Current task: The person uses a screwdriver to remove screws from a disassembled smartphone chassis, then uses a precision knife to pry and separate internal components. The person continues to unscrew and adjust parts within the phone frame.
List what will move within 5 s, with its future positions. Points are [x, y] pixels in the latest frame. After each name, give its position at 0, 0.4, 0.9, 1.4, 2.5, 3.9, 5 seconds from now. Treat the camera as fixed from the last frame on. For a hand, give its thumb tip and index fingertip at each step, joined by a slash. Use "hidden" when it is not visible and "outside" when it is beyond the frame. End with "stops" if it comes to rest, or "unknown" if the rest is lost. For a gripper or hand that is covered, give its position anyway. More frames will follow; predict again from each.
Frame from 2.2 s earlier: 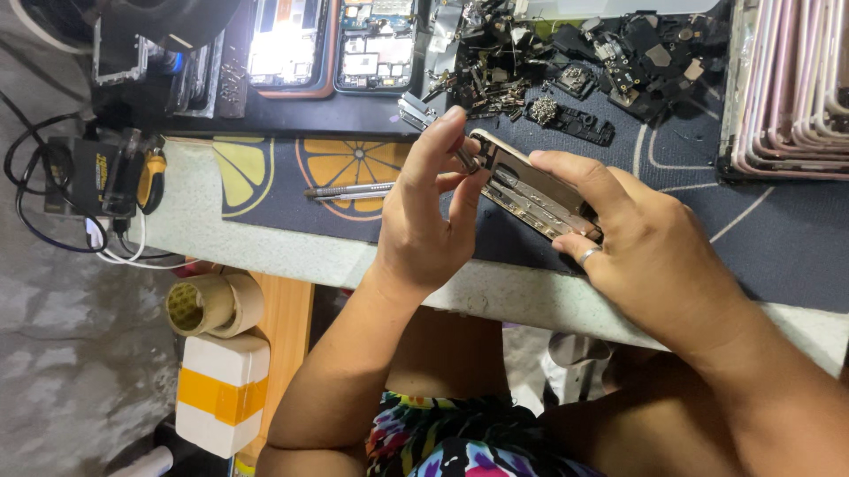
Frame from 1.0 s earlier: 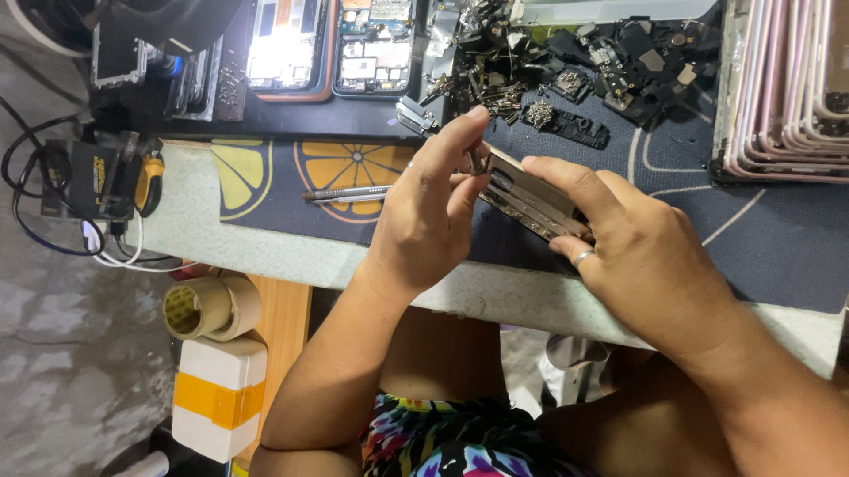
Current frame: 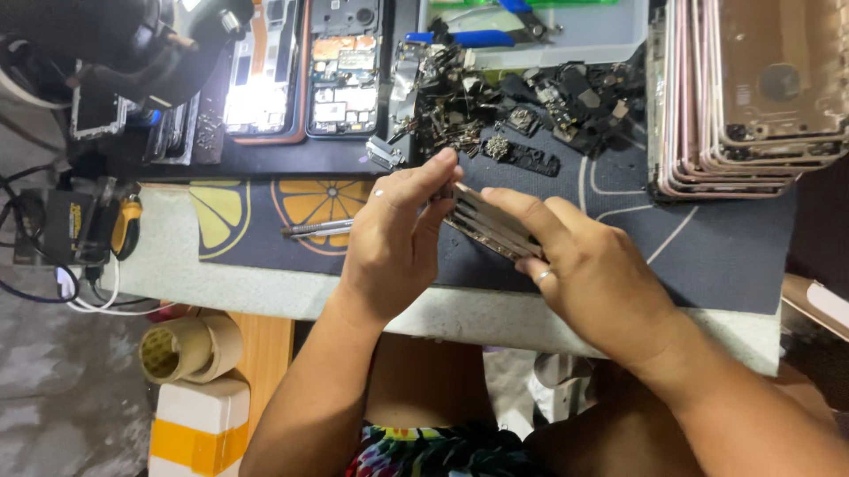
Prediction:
silver precision screwdriver with red cap: [444, 189] [440, 189] [435, 189] [433, 195] hidden [424, 183] [431, 188]
left hand: [447, 195]/[450, 153] [465, 202]/[461, 161] [454, 194]/[439, 152] [455, 199]/[432, 159] [453, 205]/[430, 164] [445, 197]/[405, 144] [447, 203]/[417, 156]

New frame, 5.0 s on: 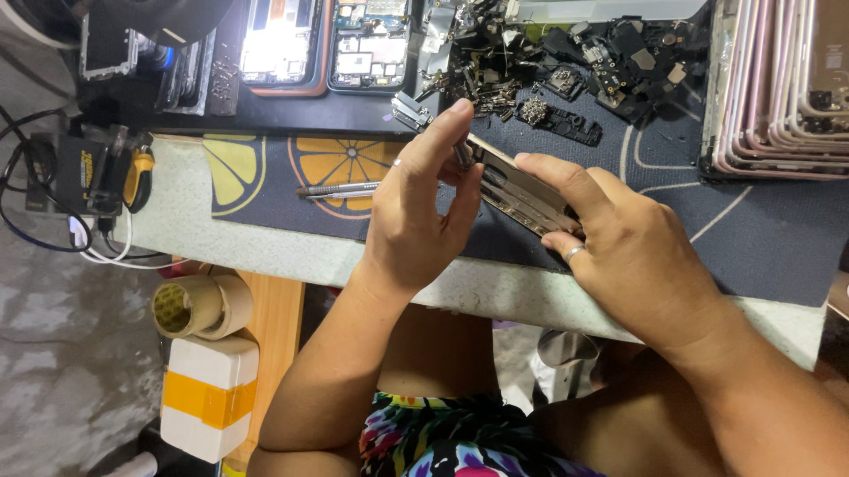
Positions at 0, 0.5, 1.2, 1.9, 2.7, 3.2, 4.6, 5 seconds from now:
gold smartphone chassis: [525, 195] [530, 192] [544, 204] [538, 198] [532, 197] [529, 196] [531, 195] [524, 198]
silver precision screwdriver with red cap: [463, 150] [428, 109] [497, 16] [392, 135] [437, 181] [438, 181] [430, 186] [436, 184]
left hand: [478, 167]/[451, 112] [466, 135]/[413, 75] [525, 101]/outside [436, 154]/[375, 105] [460, 193]/[408, 171] [462, 195]/[405, 166] [456, 195]/[398, 179] [459, 194]/[412, 164]
right hand: [542, 238]/[529, 158] [543, 244]/[535, 163] [570, 251]/[549, 165] [553, 251]/[548, 162] [550, 247]/[541, 162] [546, 247]/[538, 160] [551, 242]/[542, 160] [548, 245]/[535, 164]

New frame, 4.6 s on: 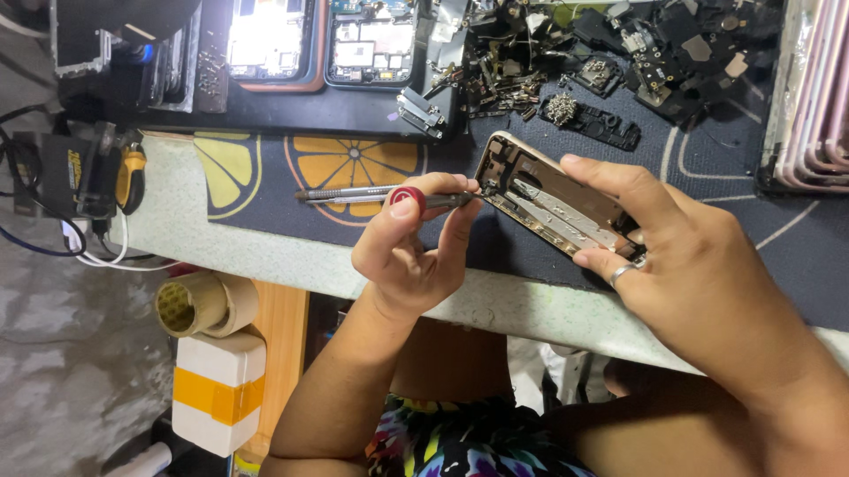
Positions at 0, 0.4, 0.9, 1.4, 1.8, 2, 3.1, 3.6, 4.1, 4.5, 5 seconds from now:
silver precision screwdriver with red cap: [442, 200] [449, 195] [471, 162] [504, 157] [489, 171] [442, 185] [472, 202] [462, 195] [468, 188] [473, 186] [515, 142]
left hand: [471, 203]/[405, 200] [474, 201]/[421, 180] [491, 182]/[459, 131] [508, 179]/[505, 129] [492, 192]/[476, 159] [472, 197]/[403, 167] [492, 207]/[440, 198] [482, 197]/[438, 191] [490, 190]/[452, 172] [494, 187]/[457, 172] [516, 166]/[530, 137]
right hand: [577, 257]/[570, 166] [574, 260]/[562, 172] [573, 261]/[559, 171] [582, 261]/[568, 169] [578, 261]/[566, 172] [572, 254]/[568, 179] [573, 245]/[572, 181] [573, 246]/[571, 186] [572, 246]/[570, 183] [573, 247]/[571, 187] [575, 247]/[563, 183]

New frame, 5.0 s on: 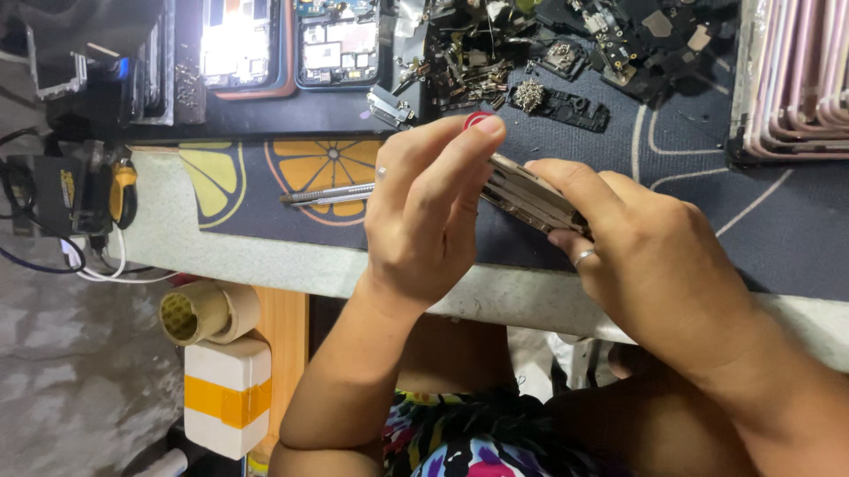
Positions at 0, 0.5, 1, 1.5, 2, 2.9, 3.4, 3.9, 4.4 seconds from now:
silver precision screwdriver with red cap: [478, 130] [481, 123] [477, 129] [465, 134] [459, 134] [484, 135] [469, 142] [484, 119] [464, 121]
left hand: [484, 154]/[486, 123] [482, 155]/[485, 123] [481, 149]/[484, 124] [475, 146]/[473, 125] [478, 141]/[469, 130] [506, 143]/[495, 138] [491, 150]/[482, 134] [495, 145]/[493, 122] [483, 150]/[472, 123]
right hand: [557, 234]/[537, 169] [567, 232]/[544, 170] [568, 226]/[548, 156] [561, 231]/[542, 158] [560, 232]/[540, 160] [563, 234]/[547, 163] [546, 237]/[539, 172] stops

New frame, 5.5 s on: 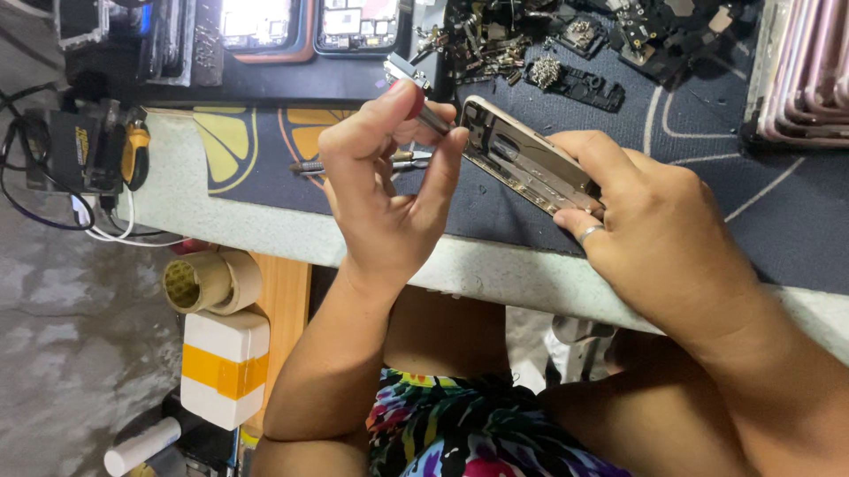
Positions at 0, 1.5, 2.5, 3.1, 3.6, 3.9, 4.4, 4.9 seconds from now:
gold smartphone chassis: [532, 163] [537, 167] [538, 167] [529, 175] [530, 191] [526, 193] [523, 191] [528, 186]
silver precision screwdriver with red cap: [432, 121] [470, 116] [478, 114] [385, 171] [401, 175] [403, 170] [405, 175] [393, 169]
left hand: [461, 134]/[394, 95] [488, 127]/[466, 96] [488, 140]/[466, 91] [413, 175]/[326, 161] [420, 178]/[350, 164] [421, 178]/[347, 158] [423, 180]/[355, 165] [415, 176]/[343, 157]
right hand: [555, 210]/[554, 151] [555, 210]/[554, 149] [556, 212]/[554, 150] [545, 225]/[561, 142] [541, 238]/[564, 155] [540, 245]/[556, 163] [537, 242]/[554, 157] [543, 237]/[561, 158]

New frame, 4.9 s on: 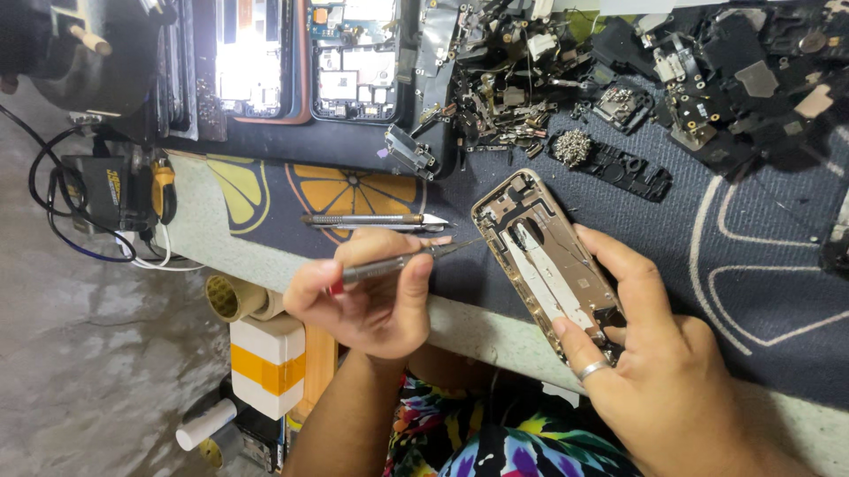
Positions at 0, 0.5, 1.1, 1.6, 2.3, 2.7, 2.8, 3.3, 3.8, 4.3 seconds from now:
gold smartphone chassis: [550, 264] [551, 264] [539, 266] [535, 270] [534, 269] [534, 269] [532, 268] [546, 261] stops
silver precision screwdriver with red cap: [397, 264] [402, 272] [389, 259] [389, 258] [387, 235] [385, 246] [389, 255] [393, 236] [391, 233] [383, 239]
left hand: [423, 259]/[340, 267] [424, 259]/[349, 286] [409, 252]/[330, 258] [407, 251]/[329, 258] [403, 234]/[326, 221] [408, 242]/[329, 236] [413, 250]/[333, 251] [411, 236]/[332, 228] [408, 230]/[333, 220] [405, 237]/[328, 232]
right hand: [563, 322]/[591, 236] [562, 321]/[590, 232] [554, 329]/[578, 240] [561, 337]/[570, 250] [560, 334]/[571, 248] [560, 334]/[569, 245] [560, 334]/[570, 246] [561, 322]/[586, 233] stops

